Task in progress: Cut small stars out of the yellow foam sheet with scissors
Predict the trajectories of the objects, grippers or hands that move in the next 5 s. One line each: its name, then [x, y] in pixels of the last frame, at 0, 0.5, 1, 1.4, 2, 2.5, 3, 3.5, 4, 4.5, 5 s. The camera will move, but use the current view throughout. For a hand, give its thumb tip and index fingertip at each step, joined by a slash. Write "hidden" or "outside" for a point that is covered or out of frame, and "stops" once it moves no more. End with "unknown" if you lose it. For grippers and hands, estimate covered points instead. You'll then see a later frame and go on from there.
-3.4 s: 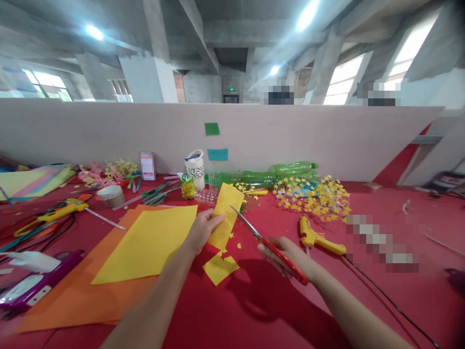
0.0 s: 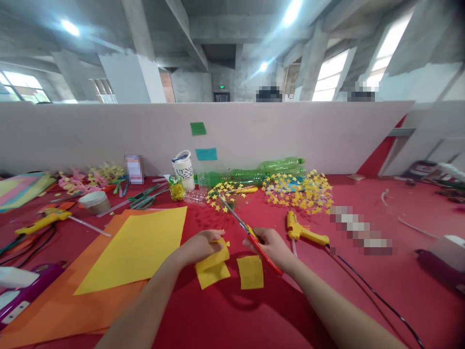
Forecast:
red-handled scissors: [253, 238] [257, 232] [255, 232] [252, 227] [247, 234] [258, 230] [256, 232] [253, 236] [251, 242] stops
small yellow foam piece: [216, 256] [236, 246] [235, 274] [229, 240] [235, 249] [239, 240] [236, 251] [217, 227] [212, 226] stops
right hand: [246, 243]/[258, 247] [249, 235]/[254, 241] [250, 234]/[258, 241] [248, 235]/[254, 236] [247, 244]/[250, 244] [250, 238]/[252, 238] [247, 243]/[251, 243] [243, 244]/[249, 246] [244, 252]/[254, 261] [241, 250]/[251, 263] [241, 247]/[252, 264]

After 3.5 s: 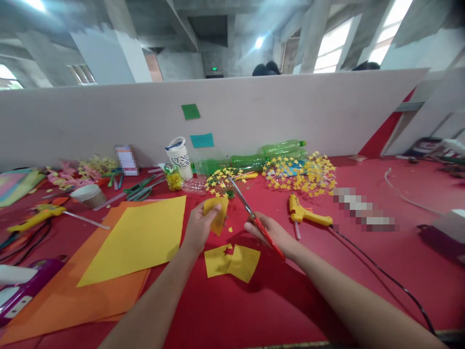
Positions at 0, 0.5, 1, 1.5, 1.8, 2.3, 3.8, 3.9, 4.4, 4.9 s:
red-handled scissors: [256, 220] [254, 226] [253, 229] stops
small yellow foam piece: [217, 213] [212, 213] [212, 214] [211, 214] [210, 215] [209, 215] [207, 215] [207, 215] [218, 219] [219, 219]
right hand: [246, 229]/[252, 230] [247, 237]/[258, 245] [244, 234]/[255, 247] [244, 232]/[255, 247] [246, 233]/[258, 245] [245, 234]/[257, 246] [245, 236]/[259, 246] [245, 236]/[259, 246] [243, 232]/[252, 246] [243, 232]/[251, 247]

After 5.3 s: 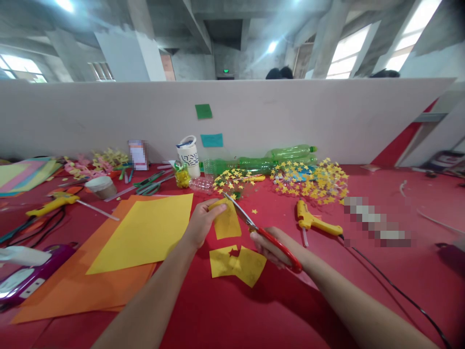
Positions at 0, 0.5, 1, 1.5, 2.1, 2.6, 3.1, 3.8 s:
small yellow foam piece: [226, 218] [219, 213] [227, 207] [223, 203] [211, 188] [201, 198] stops
left hand: [226, 208]/[230, 201] [224, 203]/[226, 199] [225, 212]/[233, 208] [233, 209]/[240, 217] [216, 200]/[215, 202] [220, 203]/[224, 210] [218, 203]/[220, 211] [217, 203]/[219, 212]
right hand: [251, 234]/[261, 251] [251, 233]/[264, 248] [259, 226]/[261, 246] [258, 226]/[260, 243] [254, 229]/[260, 246] [249, 237]/[257, 253] stops

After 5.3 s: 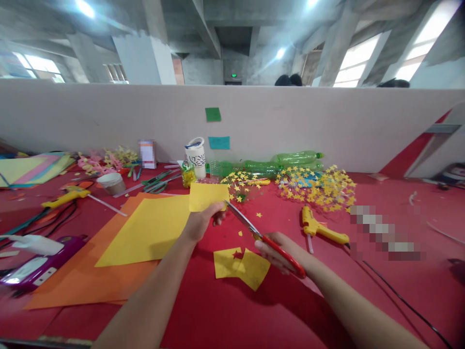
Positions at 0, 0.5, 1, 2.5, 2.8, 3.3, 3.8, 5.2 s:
small yellow foam piece: [209, 198] [207, 206] [209, 206] [218, 187] [219, 187] [227, 184] stops
left hand: [222, 203]/[224, 216] [225, 205]/[229, 217] [228, 204]/[230, 217] [224, 201]/[225, 208] [224, 201]/[226, 209] [224, 201]/[227, 206] [225, 202]/[225, 209] [224, 203]/[225, 210]

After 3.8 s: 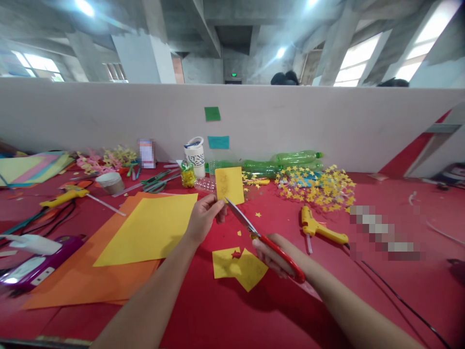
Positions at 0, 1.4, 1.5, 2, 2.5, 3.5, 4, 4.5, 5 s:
small yellow foam piece: [230, 185] [228, 186] [222, 184] [219, 186] [220, 187] [229, 185] [229, 183] [237, 191] [241, 195]

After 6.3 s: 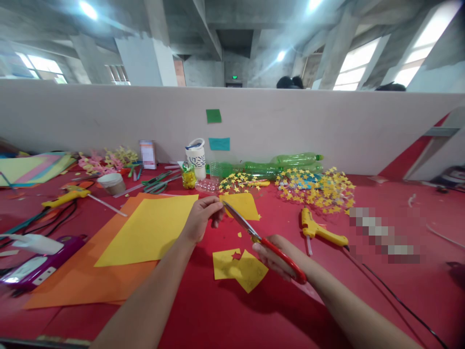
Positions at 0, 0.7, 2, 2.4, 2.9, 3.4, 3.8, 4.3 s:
small yellow foam piece: [240, 207] [240, 208] [236, 192] [238, 193] [242, 211] [242, 214] [238, 215] [236, 216]

